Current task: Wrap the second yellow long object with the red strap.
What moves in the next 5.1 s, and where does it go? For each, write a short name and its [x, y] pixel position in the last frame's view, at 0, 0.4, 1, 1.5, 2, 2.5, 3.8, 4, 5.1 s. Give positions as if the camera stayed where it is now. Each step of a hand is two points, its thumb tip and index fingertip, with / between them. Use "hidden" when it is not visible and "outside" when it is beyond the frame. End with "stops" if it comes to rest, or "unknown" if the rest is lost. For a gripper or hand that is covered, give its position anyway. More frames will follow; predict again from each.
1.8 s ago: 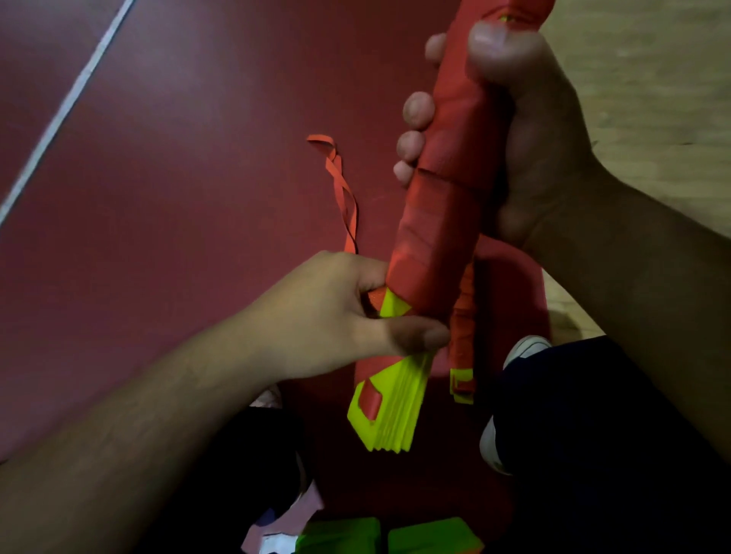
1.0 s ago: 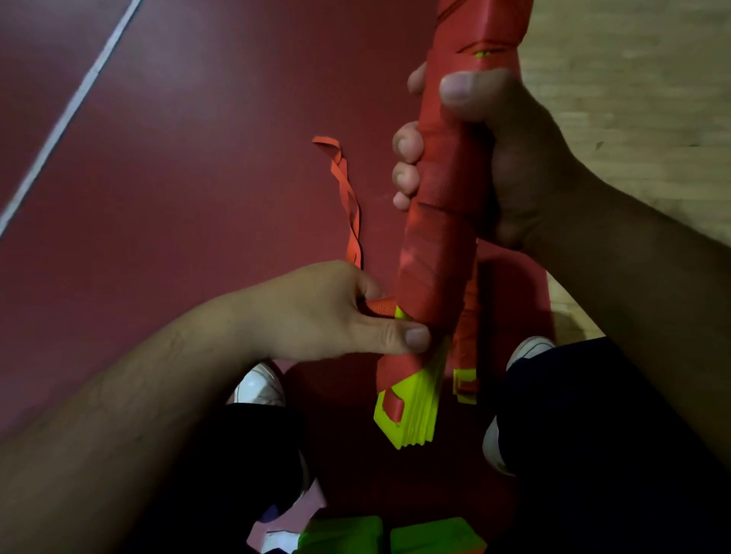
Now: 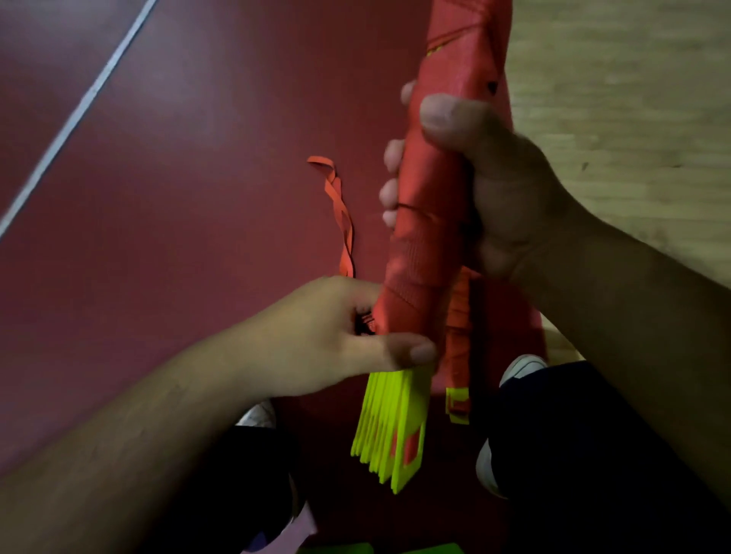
yellow slat bundle wrapped in red: [443, 154] [441, 119] [499, 27] outside [453, 76] [467, 78] [452, 87] [454, 82] [504, 82]
red strap: [371, 311] [369, 308] [357, 256] [344, 268] [345, 299] [362, 299] [370, 303] [365, 296] [370, 264]
left hand: [430, 348]/[403, 351] [375, 301]/[355, 336] [441, 298]/[372, 294] [420, 306]/[394, 306] [385, 352]/[355, 324] [368, 298]/[356, 326] [353, 313]/[382, 327] [350, 315]/[386, 302] [373, 250]/[372, 279]
right hand: [418, 119]/[404, 123] [387, 144]/[407, 129] [408, 70]/[445, 84] [419, 48]/[390, 42] [392, 130]/[388, 109] [403, 134]/[411, 115] [404, 126]/[399, 111] [399, 129]/[412, 109] [469, 55]/[458, 73]

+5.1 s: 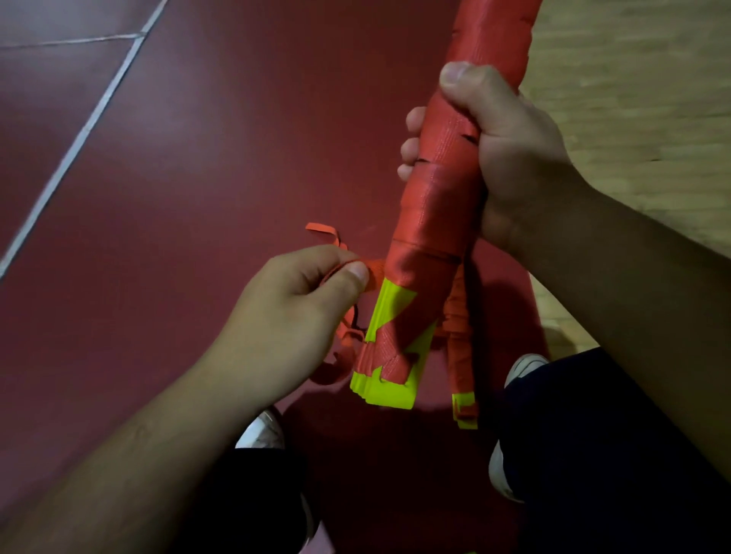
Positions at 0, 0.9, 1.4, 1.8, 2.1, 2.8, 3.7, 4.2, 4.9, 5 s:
yellow slat bundle wrapped in red: [471, 103] [446, 98] [419, 109] [411, 107] [428, 96] [443, 91] [455, 104] [432, 93] [433, 113] [426, 121]
red strap: [361, 279] [357, 288] [359, 315] [352, 304] [348, 280] [367, 281] [367, 271] [335, 257] [346, 307] [347, 315]
left hand: [362, 265]/[365, 292] [418, 327]/[384, 316] [368, 328]/[357, 348] [321, 314]/[353, 313] [323, 280]/[343, 277] [366, 281]/[379, 288] [443, 307]/[365, 297] [401, 286]/[343, 276] [387, 329]/[359, 334] [388, 341]/[357, 338]
right hand: [436, 81]/[428, 97] [411, 86]/[389, 89] [378, 154]/[377, 134] [365, 157]/[381, 133] [377, 143]/[394, 115] [393, 126]/[419, 107] [406, 107]/[434, 111] [431, 48]/[409, 84] [398, 120]/[393, 116] [388, 133]/[382, 125]

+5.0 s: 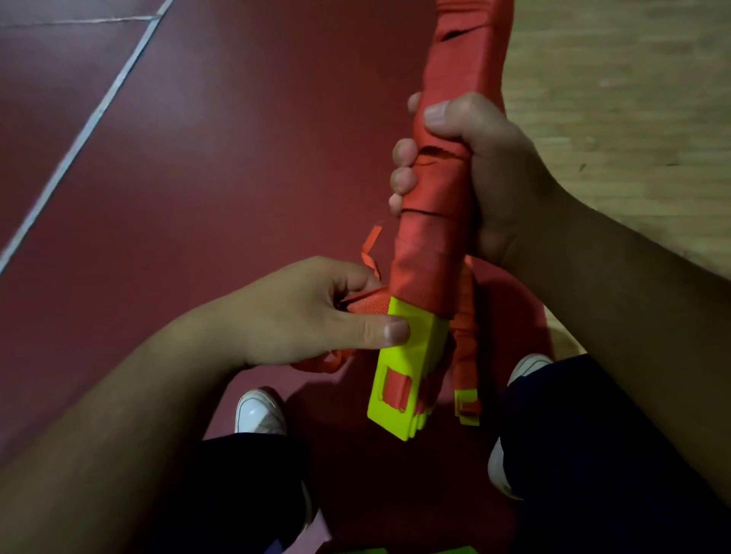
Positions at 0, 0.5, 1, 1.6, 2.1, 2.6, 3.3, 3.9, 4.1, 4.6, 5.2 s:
yellow slat bundle wrapped in red: [457, 109] [440, 110] [424, 99] [443, 111] [447, 105] [459, 113] [444, 104] [442, 114] [455, 112] [453, 116] [447, 125]
red strap: [365, 302] [374, 307] [366, 271] [371, 307] [374, 296] [379, 290] [364, 306] [369, 301] [369, 297] [371, 316] [368, 311]
left hand: [408, 329]/[373, 326] [424, 338]/[370, 340] [419, 313]/[382, 317] [403, 319]/[387, 331] [379, 294]/[354, 324] [442, 312]/[379, 321] [425, 336]/[394, 336] [410, 312]/[379, 323] [430, 312]/[373, 323] [429, 320]/[407, 346] [429, 313]/[352, 333]
right hand: [417, 120]/[410, 112] [390, 136]/[406, 134] [389, 117]/[405, 99] [392, 135]/[409, 113] [394, 133]/[423, 100] [402, 123]/[439, 112] [423, 104]/[397, 114] [397, 145]/[418, 129] [404, 127]/[432, 120] [418, 116]/[403, 114] [405, 144]/[411, 138]

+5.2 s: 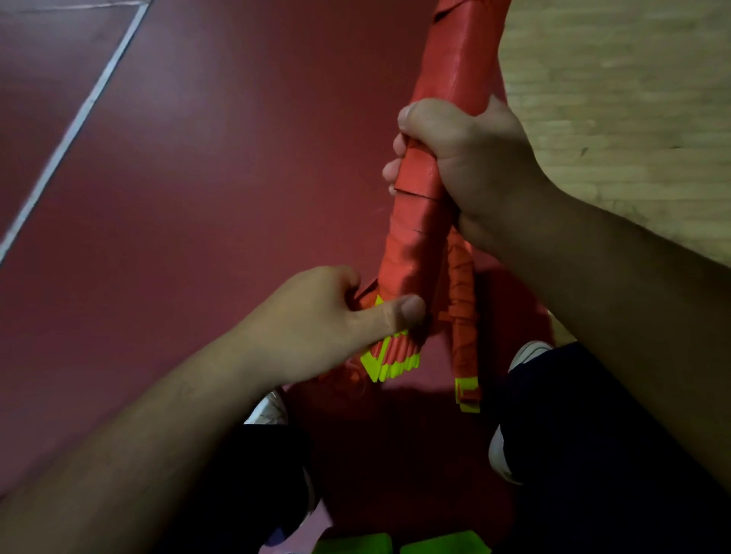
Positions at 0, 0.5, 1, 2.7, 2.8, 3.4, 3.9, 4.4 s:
yellow slat bundle wrapped in red: [445, 103] [426, 102] [428, 103] [375, 181] [385, 187] [381, 205] [382, 216] [344, 233]
red strap: [365, 299] [383, 319] [366, 370] [260, 183] [259, 156] [231, 143] [226, 128] [254, 267]
left hand: [428, 300]/[350, 322] [445, 341]/[417, 337] [440, 316]/[367, 342] [275, 185]/[317, 209] [257, 149]/[301, 192] [275, 147]/[254, 151] [214, 118]/[225, 165] [208, 127]/[270, 182]
right hand: [402, 124]/[408, 118] [428, 55]/[379, 91] [380, 111]/[406, 114] [356, 179]/[359, 166] [365, 242]/[372, 195] [377, 254]/[359, 198] [381, 267]/[361, 222] [335, 278]/[333, 259]

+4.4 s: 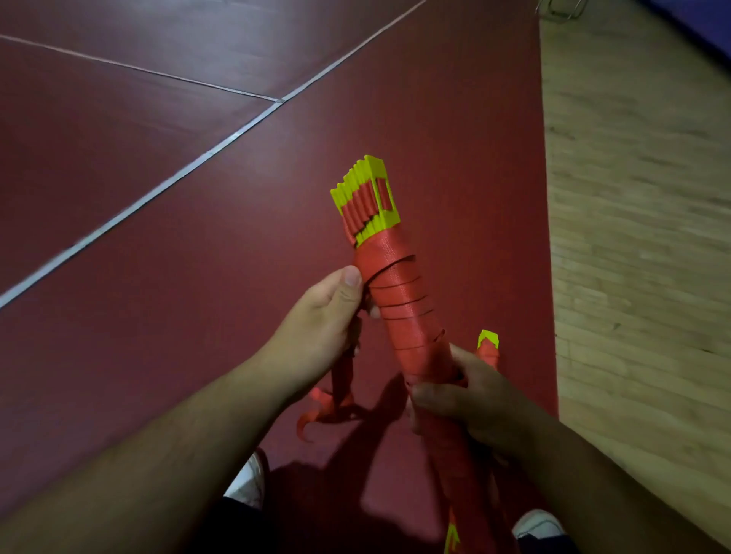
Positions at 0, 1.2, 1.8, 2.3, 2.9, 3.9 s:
yellow slat bundle wrapped in red: [427, 366] [432, 360] [415, 356] [412, 351] [416, 342] [408, 358]
red strap: [343, 366] [315, 377] [346, 395] [334, 383] [329, 396] [324, 401]
left hand: [356, 257]/[375, 300] [378, 281]/[391, 294] [384, 253]/[392, 291] [366, 255]/[361, 283] [367, 269]/[375, 299] [365, 261]/[368, 299]
right hand: [416, 405]/[406, 380] [430, 432]/[402, 397] [427, 400]/[383, 374] [389, 388]/[417, 366] [406, 416]/[397, 388] [405, 406]/[404, 368]

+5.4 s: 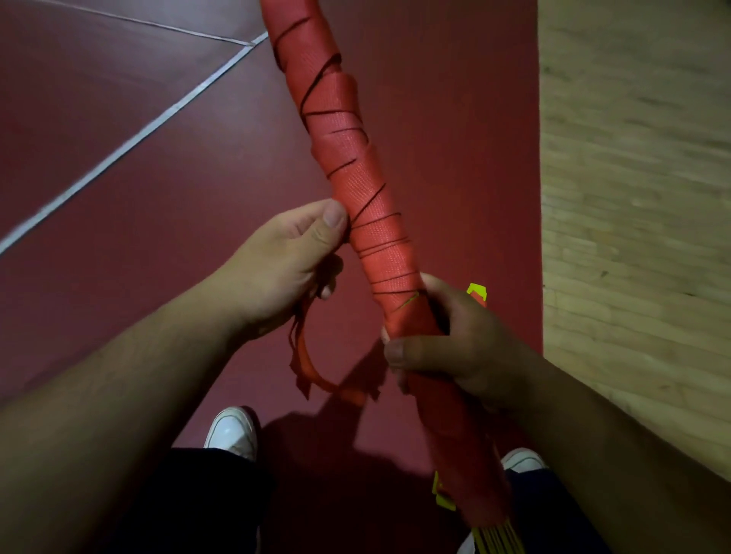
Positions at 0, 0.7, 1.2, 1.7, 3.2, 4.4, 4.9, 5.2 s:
yellow slat bundle wrapped in red: [383, 251] [386, 251] [406, 254] [392, 273] [352, 279] [373, 247] [345, 244] [370, 234]
red strap: [304, 354] [309, 347] [318, 362] [332, 365] [323, 346] [334, 339] [315, 345] [317, 341]
left hand: [353, 198]/[377, 224] [364, 202]/[343, 233] [354, 209]/[357, 217] [354, 189]/[363, 243] [328, 217]/[324, 255] [344, 226]/[391, 224] [362, 228]/[344, 251] [356, 224]/[358, 235]
right hand: [386, 357]/[382, 311] [380, 331]/[400, 300] [395, 331]/[385, 306] [384, 299]/[382, 314] [365, 359]/[383, 301] [401, 361]/[374, 326] [360, 354]/[390, 327] [386, 328]/[394, 322]

